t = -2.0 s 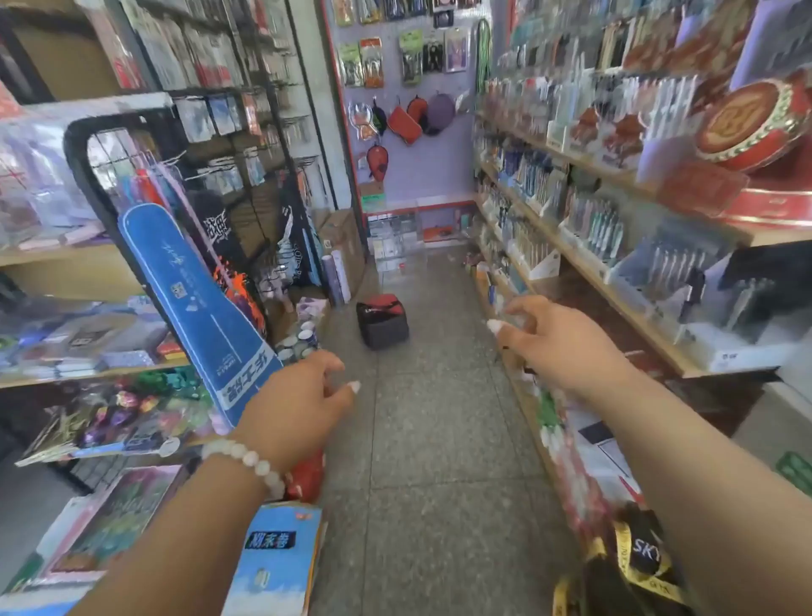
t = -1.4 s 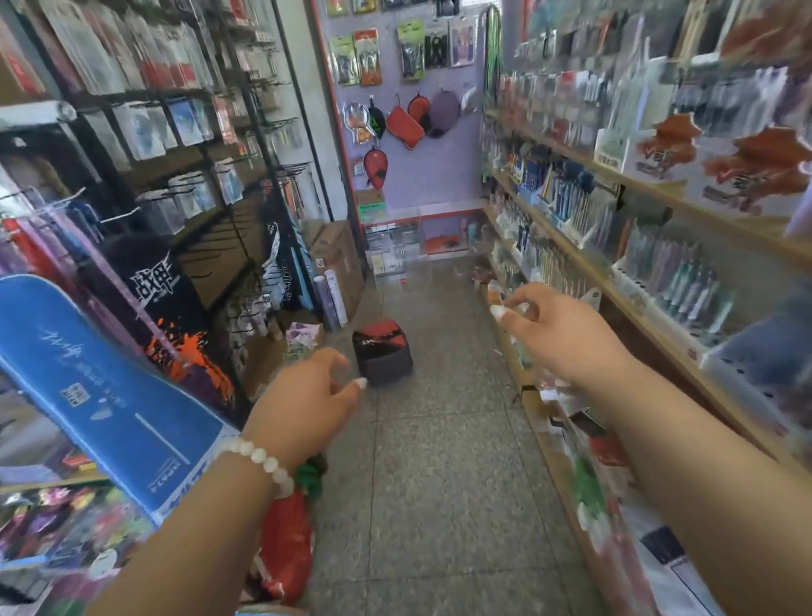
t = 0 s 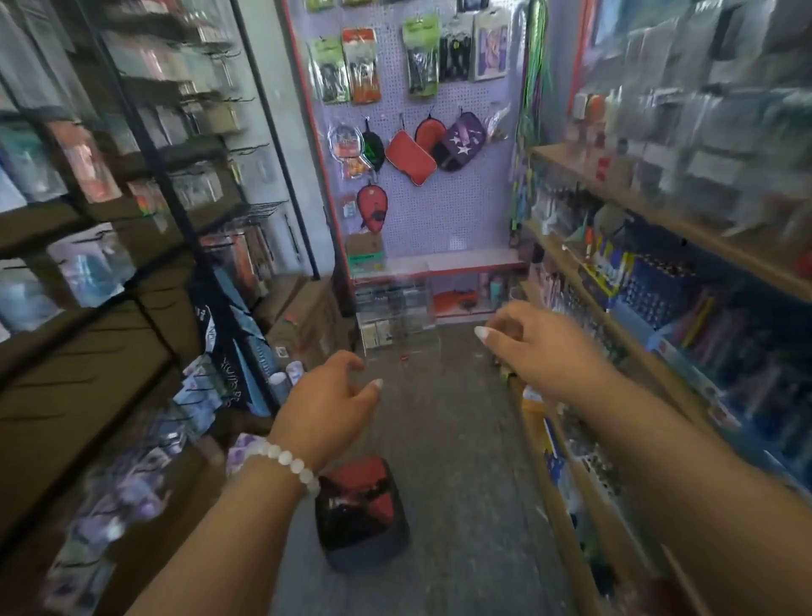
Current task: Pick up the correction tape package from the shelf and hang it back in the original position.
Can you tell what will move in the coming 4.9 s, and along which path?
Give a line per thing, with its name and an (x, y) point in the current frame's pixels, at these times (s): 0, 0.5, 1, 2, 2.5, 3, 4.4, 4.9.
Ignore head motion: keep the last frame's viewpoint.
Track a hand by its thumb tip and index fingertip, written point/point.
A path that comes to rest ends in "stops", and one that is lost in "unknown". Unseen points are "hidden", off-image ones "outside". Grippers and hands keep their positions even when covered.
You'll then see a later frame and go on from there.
left hand: (380, 373)/(365, 363) (353, 268)/(344, 266) (321, 251)/(317, 250) (125, 340)/(116, 345) (116, 353)/(109, 355) (173, 395)/(169, 399) (244, 461)/(221, 471) (242, 466)/(241, 474)
right hand: (474, 323)/(487, 326) (396, 227)/(406, 232) (340, 214)/(344, 219) (124, 298)/(137, 302) (104, 319)/(114, 322) (161, 374)/(166, 376) (241, 441)/(251, 440) (247, 461)/(254, 457)

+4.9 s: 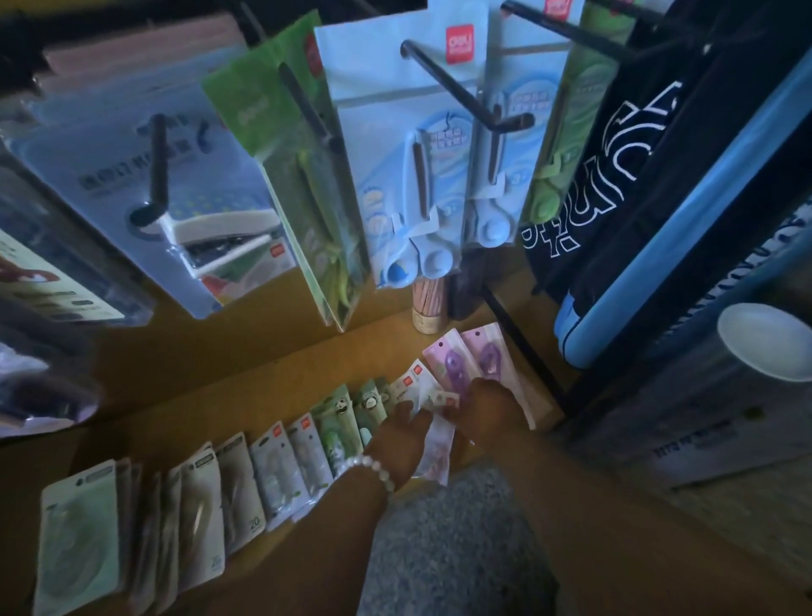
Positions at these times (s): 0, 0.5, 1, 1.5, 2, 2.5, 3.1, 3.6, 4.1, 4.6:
white pack with pink correction tape refill: (436, 447) (421, 435) (427, 440) outside hidden hidden hidden hidden hidden hidden
white pack with blue correction tape refill: (410, 391) (407, 387) (395, 377) (300, 426) outside hidden hidden hidden hidden hidden
left hand: (425, 411)/(415, 410) (408, 398)/(431, 414) (422, 385)/(426, 396) (354, 452)/(346, 439) outside/(163, 560) unknown
right hand: (444, 405)/(466, 406) (428, 410)/(441, 406) (433, 397)/(425, 390) (343, 404)/(361, 395) (191, 517)/(253, 506) unknown

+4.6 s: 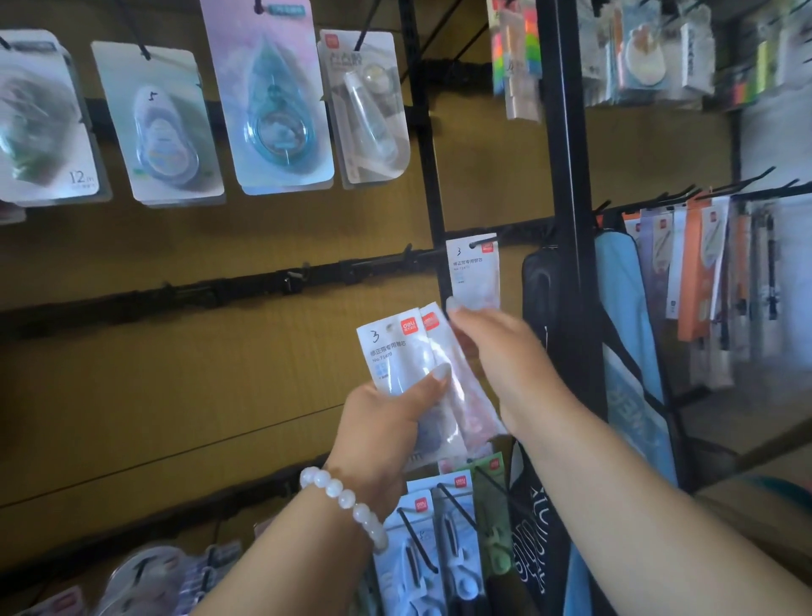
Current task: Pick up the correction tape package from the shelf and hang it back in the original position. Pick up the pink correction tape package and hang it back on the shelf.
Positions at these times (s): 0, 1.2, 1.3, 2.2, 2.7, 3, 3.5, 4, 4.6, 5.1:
white pack with pink correction tape refill: (462, 380) (473, 292) (473, 291) (464, 292) stops
white pack with blue correction tape refill: (409, 387) (415, 403) (422, 399) (510, 285) (500, 290) (472, 291) (482, 288) stops
left hand: (449, 373)/(446, 379) (405, 370)/(419, 379) (409, 366)/(422, 375) (425, 371)/(442, 389) (420, 375)/(441, 396) (412, 379)/(431, 396) (399, 456)/(406, 471) outside outside outside
right hand: (441, 299)/(447, 330) (484, 247)/(483, 269) (497, 257)/(505, 269) (529, 228)/(528, 252) (523, 233)/(520, 255) (507, 245)/(505, 271) (414, 392)/(419, 413) outside outside outside

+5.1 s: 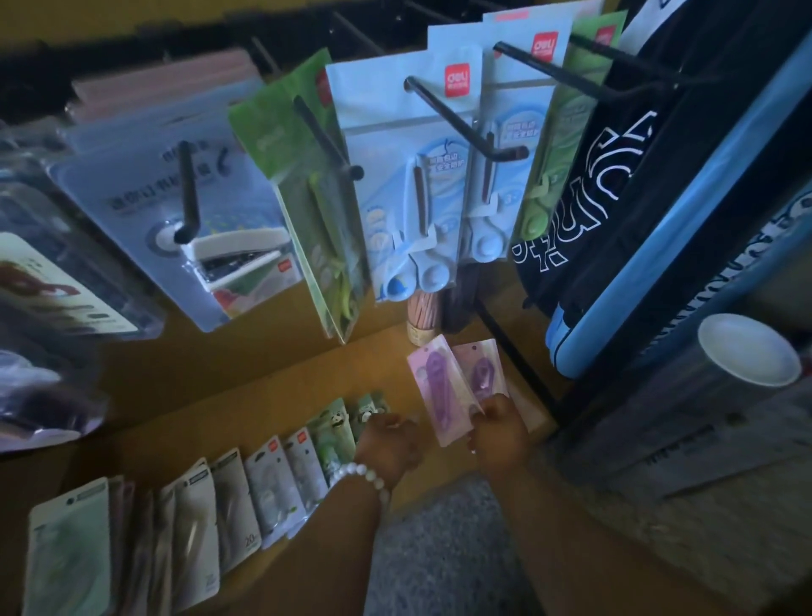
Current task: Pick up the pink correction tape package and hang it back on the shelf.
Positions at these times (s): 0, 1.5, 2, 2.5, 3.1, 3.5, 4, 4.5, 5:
pink pack with purple correction tape: (441, 389) (375, 444) (290, 579) hidden hidden hidden hidden hidden hidden
pink pack with purple correction tape: (483, 376) hidden (424, 462) (398, 497) hidden hidden hidden outside outside
left hand: (422, 422)/(415, 424) (399, 433)/(392, 430) (361, 498)/(363, 473) outside/(328, 497) unknown

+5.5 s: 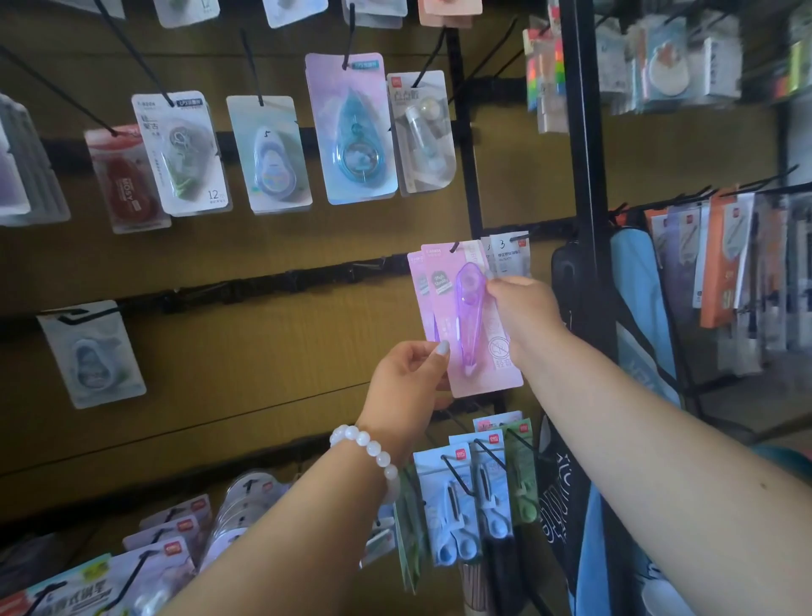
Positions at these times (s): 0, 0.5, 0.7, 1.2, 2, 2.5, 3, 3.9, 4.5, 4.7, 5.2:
pink pack with purple correction tape: (471, 318) (452, 312) (446, 312) (452, 303) stops
pink pack with purple correction tape: outside outside outside outside outside outside outside outside outside outside (413, 574)
orange correction tape pack: outside outside outside outside outside outside outside outside outside outside (352, 599)
left hand: (442, 341)/(448, 350) (430, 349)/(428, 351) (426, 354)/(422, 356) (442, 460)/(445, 465) outside outside outside outside outside outside outside/(377, 582)
right hand: (487, 284)/(478, 284) (466, 275)/(463, 287) (461, 276)/(458, 290) (479, 391)/(478, 406) outside outside outside outside outside outside (435, 599)/outside

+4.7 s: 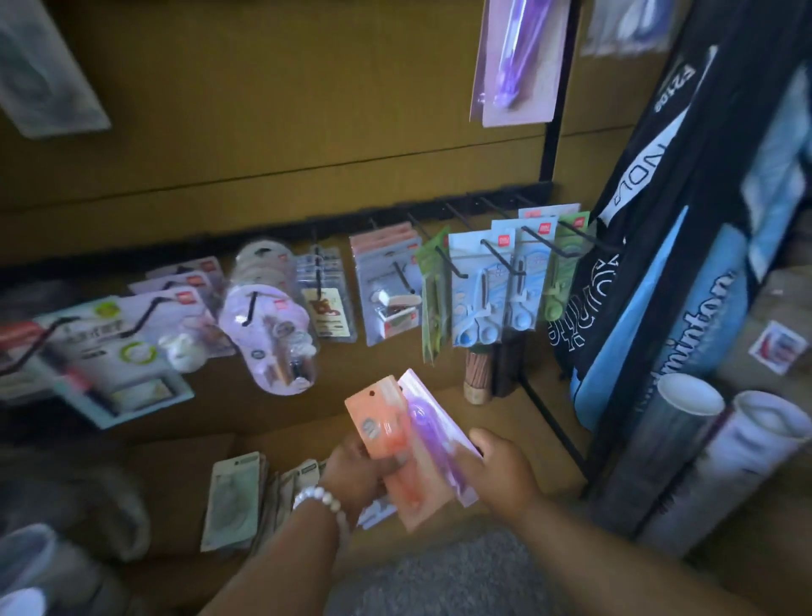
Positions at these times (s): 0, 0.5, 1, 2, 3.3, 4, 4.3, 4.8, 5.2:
pink pack with purple correction tape: (440, 434) (454, 335) (523, 146) outside outside outside stops
orange correction tape pack: (398, 450) (385, 352) (430, 166) (456, 140) (437, 161) (551, 44) outside outside (541, 21)
left hand: (406, 462)/(400, 444) (411, 377)/(413, 340) (467, 169)/(472, 165) (496, 98)/(492, 93) (463, 121)/(466, 116) (566, 48)/(515, 84) (514, 80)/(501, 109) (501, 83)/(493, 118) (472, 108)/(466, 139)
right hand: (448, 444)/(481, 463) (476, 358)/(514, 393) (547, 135)/(544, 160) outside outside outside outside outside outside

